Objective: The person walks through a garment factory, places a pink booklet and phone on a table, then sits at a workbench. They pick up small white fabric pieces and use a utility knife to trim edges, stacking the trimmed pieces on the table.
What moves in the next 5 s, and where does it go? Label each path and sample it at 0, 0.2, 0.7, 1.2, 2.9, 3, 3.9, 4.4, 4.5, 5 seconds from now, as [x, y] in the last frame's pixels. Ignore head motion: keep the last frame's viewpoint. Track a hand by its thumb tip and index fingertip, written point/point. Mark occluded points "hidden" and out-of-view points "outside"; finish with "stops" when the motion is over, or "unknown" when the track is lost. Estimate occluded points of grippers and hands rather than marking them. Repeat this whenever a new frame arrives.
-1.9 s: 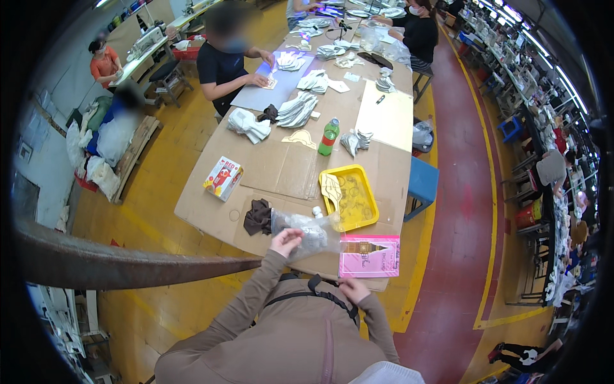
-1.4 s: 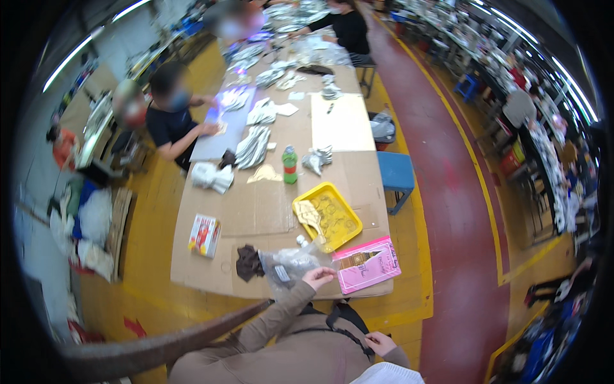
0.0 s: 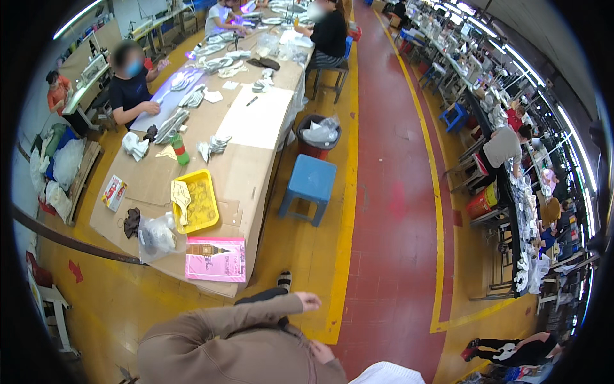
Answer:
red and white sunflower-print box lid: [113, 192] [113, 192] [113, 192] [113, 192] [117, 198] [117, 198] [120, 200] [124, 203] stops
left hand: [317, 308]/[319, 304] [328, 272]/[329, 270] [350, 207]/[348, 207] [310, 161]/[305, 161] [252, 188]/[244, 184] stops
right hand: [307, 345]/[306, 341] [328, 325]/[326, 324] [357, 247]/[357, 249] [337, 191]/[343, 195] [115, 183]/[124, 182] [115, 184]/[124, 183] [138, 192]/[130, 201] [117, 180]/[116, 179] [117, 181]/[117, 181] [121, 191]/[117, 187]

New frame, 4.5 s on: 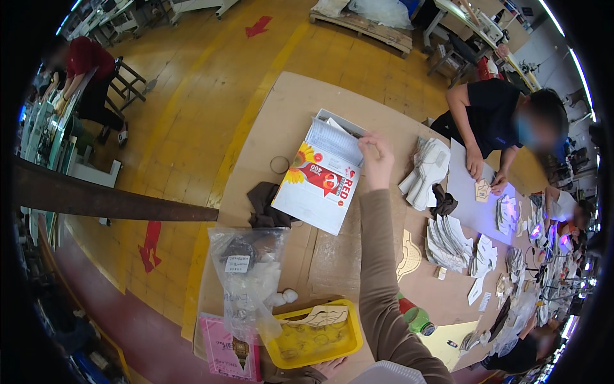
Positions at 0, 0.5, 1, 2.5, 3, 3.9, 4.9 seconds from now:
white printed paper sheet: [335, 141] [326, 158] [325, 164] stops
banded bundle of grey-white fabric pieces: hidden [339, 136] [351, 133] [399, 167] [416, 196] [379, 344] [365, 368]
left hand: [340, 362]/[345, 355] [340, 360]/[344, 353] [341, 361]/[345, 354] [342, 361]/[339, 359] [337, 362]/[343, 354] [336, 362]/[342, 353] [359, 379]/[350, 362]
right hand: [364, 145]/[363, 144] [345, 151]/[354, 139] [350, 146]/[361, 137] [400, 185]/[419, 162] [413, 207]/[422, 177] [393, 335]/[370, 329] [377, 368]/[379, 366]

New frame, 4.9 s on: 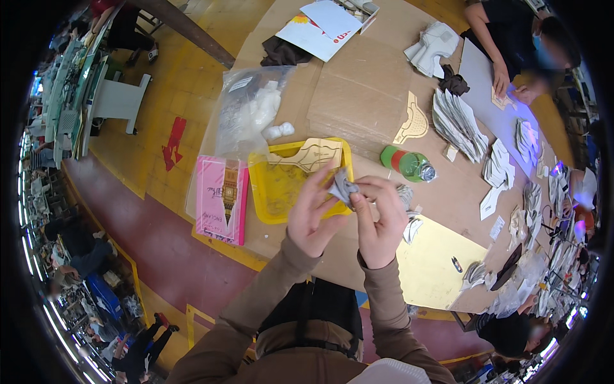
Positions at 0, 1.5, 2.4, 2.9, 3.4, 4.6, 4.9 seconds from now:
banded bundle of grey-white fabric pieces: [342, 186] [349, 194] [346, 193] [328, 189] [383, 164] [349, 15] [346, 18]
left hand: [334, 206]/[326, 175] [322, 193]/[346, 172] [319, 193]/[332, 167] [308, 188]/[324, 166] [334, 239]/[344, 229] [336, 244]/[343, 234] unknown
right hand: [359, 197]/[361, 191] [374, 208]/[376, 205] [379, 209]/[376, 202] [334, 216]/[345, 183] [398, 177]/[404, 161] [361, 14]/[363, 13] [370, 26]/[365, 15]

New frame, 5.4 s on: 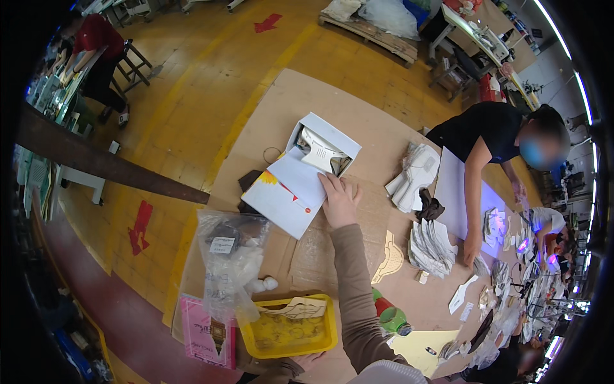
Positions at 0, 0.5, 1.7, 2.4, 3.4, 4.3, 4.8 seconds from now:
red and white sunflower-print box lid: [286, 197] [331, 137] [333, 132] stops
yellow plastic tray with a wooden template: [287, 326] [287, 326] [287, 326] [287, 326] [245, 343] [225, 339] [225, 339]
right hand: [328, 197]/[322, 175] [333, 172]/[344, 165] [292, 381]/[281, 373] [334, 323]/[340, 307] [379, 362]/[385, 366] [395, 351]/[395, 348] [428, 335]/[431, 331]

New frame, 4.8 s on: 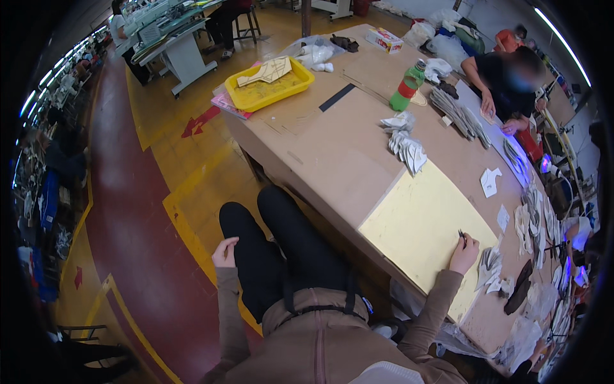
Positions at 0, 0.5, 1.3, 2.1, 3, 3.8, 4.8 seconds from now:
small pointed white fabric pieces: hidden hidden hidden hidden hidden [396, 145] [431, 219]
left hand: [231, 242]/[235, 240] [281, 233]/[288, 233] [445, 214]/[451, 217] [443, 219]/[448, 218] [454, 206]/[450, 207] [392, 155]/[396, 139] [426, 209]/[434, 203]
right hand: [462, 240]/[465, 235] [458, 232]/[462, 231] [452, 231]/[450, 226] [449, 221]/[446, 224] [455, 223]/[458, 223] [454, 225]/[457, 222] [453, 231]/[458, 225]

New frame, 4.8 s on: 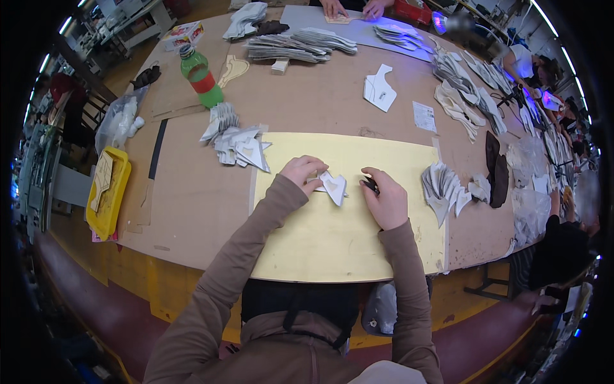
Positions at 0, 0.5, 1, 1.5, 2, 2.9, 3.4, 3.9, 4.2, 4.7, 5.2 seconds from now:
small black thread snips: [370, 185] [346, 190] [350, 189] [377, 150] [343, 175] [339, 173] [338, 170] [338, 165] [324, 179] [342, 165] [373, 161]
small pointed white fabric pieces: [332, 186] [337, 190] [334, 194] [334, 178] [330, 181] [328, 181] [323, 183] [329, 182] [321, 176] [327, 176] [327, 176]
left hand: [318, 181]/[323, 166] [323, 185]/[326, 177] [322, 183]/[325, 173] [325, 166]/[326, 167] [326, 174]/[328, 172] [324, 179]/[326, 175] [316, 173]/[319, 171] [315, 171]/[316, 169] [316, 170]/[315, 169] [303, 158]/[302, 151] [309, 161]/[311, 159]
right hand: [365, 184]/[367, 172] [342, 196]/[344, 184] [353, 193]/[351, 183] [371, 156]/[372, 139] [342, 177]/[342, 163] [340, 179]/[340, 164] [337, 182]/[335, 168] [339, 174]/[335, 167] [326, 191]/[322, 183] [347, 175]/[343, 157] [483, 186]/[500, 185]

